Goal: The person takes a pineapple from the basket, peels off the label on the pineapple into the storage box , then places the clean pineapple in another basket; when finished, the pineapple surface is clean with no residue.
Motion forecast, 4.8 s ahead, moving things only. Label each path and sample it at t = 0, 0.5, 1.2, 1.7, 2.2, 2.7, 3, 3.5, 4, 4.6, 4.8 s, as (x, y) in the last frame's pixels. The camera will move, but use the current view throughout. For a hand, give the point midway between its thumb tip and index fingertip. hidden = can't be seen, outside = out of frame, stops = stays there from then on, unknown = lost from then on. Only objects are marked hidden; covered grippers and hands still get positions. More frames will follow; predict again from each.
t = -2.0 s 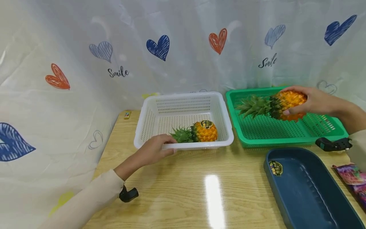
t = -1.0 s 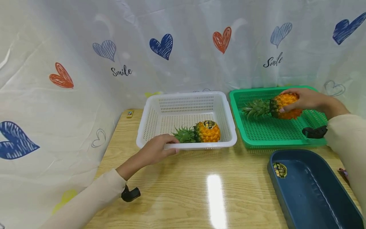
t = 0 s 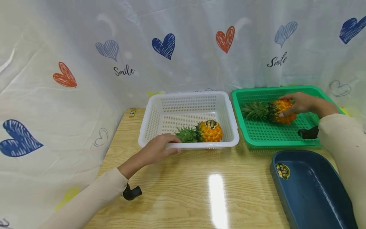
left hand: (180, 149) (180, 149) (180, 149) (181, 149) (181, 150) (180, 150) (181, 149) (172, 137) (148, 125) (149, 132) (149, 132)
right hand: (277, 107) (279, 105) (283, 104) (285, 97) (283, 93) (267, 96) (256, 101) (240, 109) (224, 116) (212, 117) (209, 116)

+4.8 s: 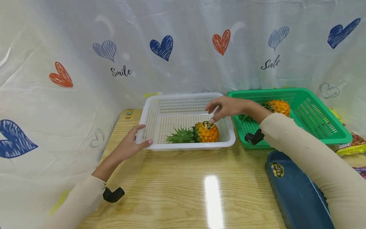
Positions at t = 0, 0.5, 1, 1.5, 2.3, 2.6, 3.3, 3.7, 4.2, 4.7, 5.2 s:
round black and yellow label: (208, 125) (208, 125) (208, 125) (208, 125) (208, 125) (208, 125) (208, 125) (208, 125) (203, 123) (201, 122) (201, 119)
right hand: (206, 116) (201, 116) (198, 123) (197, 129) (197, 130) (197, 130) (198, 130) (198, 130) (196, 130) stops

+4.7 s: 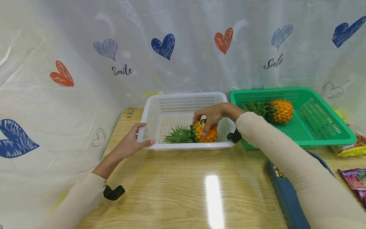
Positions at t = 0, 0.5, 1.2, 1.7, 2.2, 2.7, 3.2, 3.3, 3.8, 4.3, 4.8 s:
small orange pineapple: (197, 133) (196, 132) (196, 128) (199, 119) (208, 129) (214, 151) (217, 166) (217, 170) (220, 184) (219, 176) (218, 174)
round black and yellow label: (203, 122) (203, 119) (205, 117) (210, 110) (223, 119) (232, 143) (237, 159) (237, 163) (238, 178) (235, 170) (234, 167)
right hand: (196, 129) (196, 128) (196, 123) (200, 115) (211, 124) (218, 146) (222, 162) (223, 166) (225, 182) (223, 174) (222, 171)

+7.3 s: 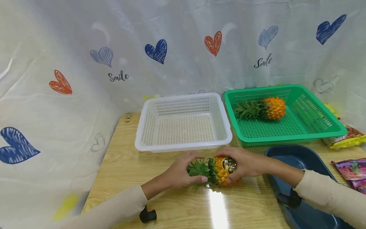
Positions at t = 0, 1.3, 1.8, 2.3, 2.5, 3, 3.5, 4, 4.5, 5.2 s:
round black and yellow label: (229, 165) (229, 165) (229, 166) (228, 165) (228, 166) (228, 167) (228, 168) (244, 160) (264, 164) (284, 177)
right hand: (218, 168) (219, 167) (226, 160) (226, 162) (226, 163) (230, 166) (230, 168) (248, 161) (269, 162) (289, 173)

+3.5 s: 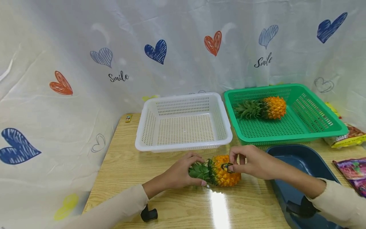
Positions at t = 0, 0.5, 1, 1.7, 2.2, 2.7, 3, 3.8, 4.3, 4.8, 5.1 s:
round black and yellow label: (228, 167) (243, 160) (264, 164) (284, 177) (285, 184) (284, 185) stops
right hand: (230, 168) (247, 161) (269, 162) (289, 172) (289, 182) unknown

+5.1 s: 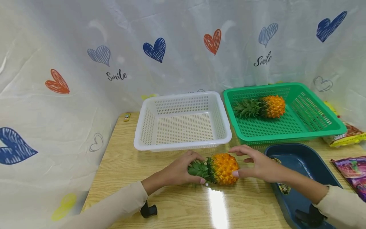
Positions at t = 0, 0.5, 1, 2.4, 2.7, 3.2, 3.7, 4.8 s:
small orange pineapple: (214, 169) (214, 169) (213, 169) (213, 169) (216, 170) (232, 172) (247, 166) (270, 141)
left hand: (204, 171) (205, 171) (205, 171) (203, 170) (202, 169) (192, 162) (183, 150) (177, 148)
right hand: (230, 161) (224, 161) (216, 163) (214, 165) (216, 165) (234, 165) (250, 159) (272, 132)

